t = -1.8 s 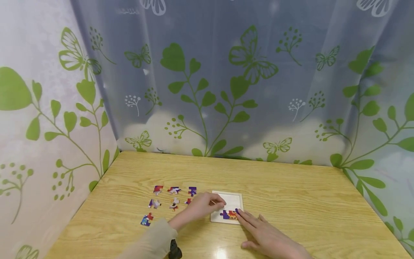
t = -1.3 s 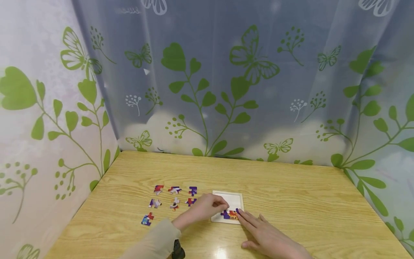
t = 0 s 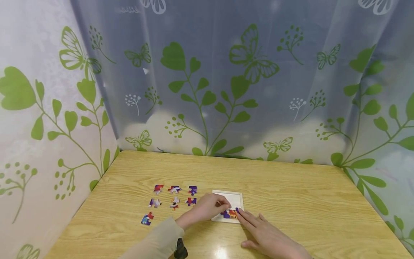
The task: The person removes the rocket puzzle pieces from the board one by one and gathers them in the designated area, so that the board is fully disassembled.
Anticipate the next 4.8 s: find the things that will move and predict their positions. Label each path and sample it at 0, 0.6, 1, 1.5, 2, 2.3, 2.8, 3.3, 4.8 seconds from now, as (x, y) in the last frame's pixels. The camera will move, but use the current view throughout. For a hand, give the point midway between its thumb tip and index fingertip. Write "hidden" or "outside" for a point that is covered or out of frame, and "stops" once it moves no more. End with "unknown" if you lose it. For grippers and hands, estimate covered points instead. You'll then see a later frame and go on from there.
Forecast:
purple puzzle piece with red-orange tabs: (229, 214) (229, 214) (229, 214) (228, 213) (223, 209) (217, 208) (202, 208) (184, 208) (168, 217)
left hand: (229, 204) (229, 203) (228, 204) (225, 205) (220, 201) (213, 200) (201, 200) (184, 201) (179, 202)

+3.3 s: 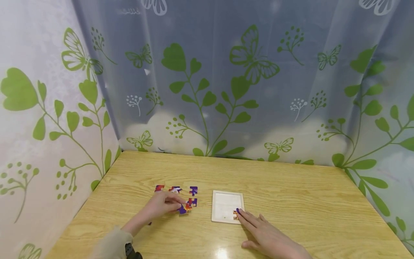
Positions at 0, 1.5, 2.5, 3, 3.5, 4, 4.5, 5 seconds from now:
purple puzzle piece with red-orange tabs: (185, 208) (169, 217) stops
purple corner puzzle piece with orange-white pattern: (237, 214) (237, 214) (237, 214) (237, 214) (237, 214) (238, 213) (233, 211) (221, 210)
left hand: (184, 201) (180, 203) (221, 197) (233, 203) (235, 205) (236, 205) (231, 201) (220, 200)

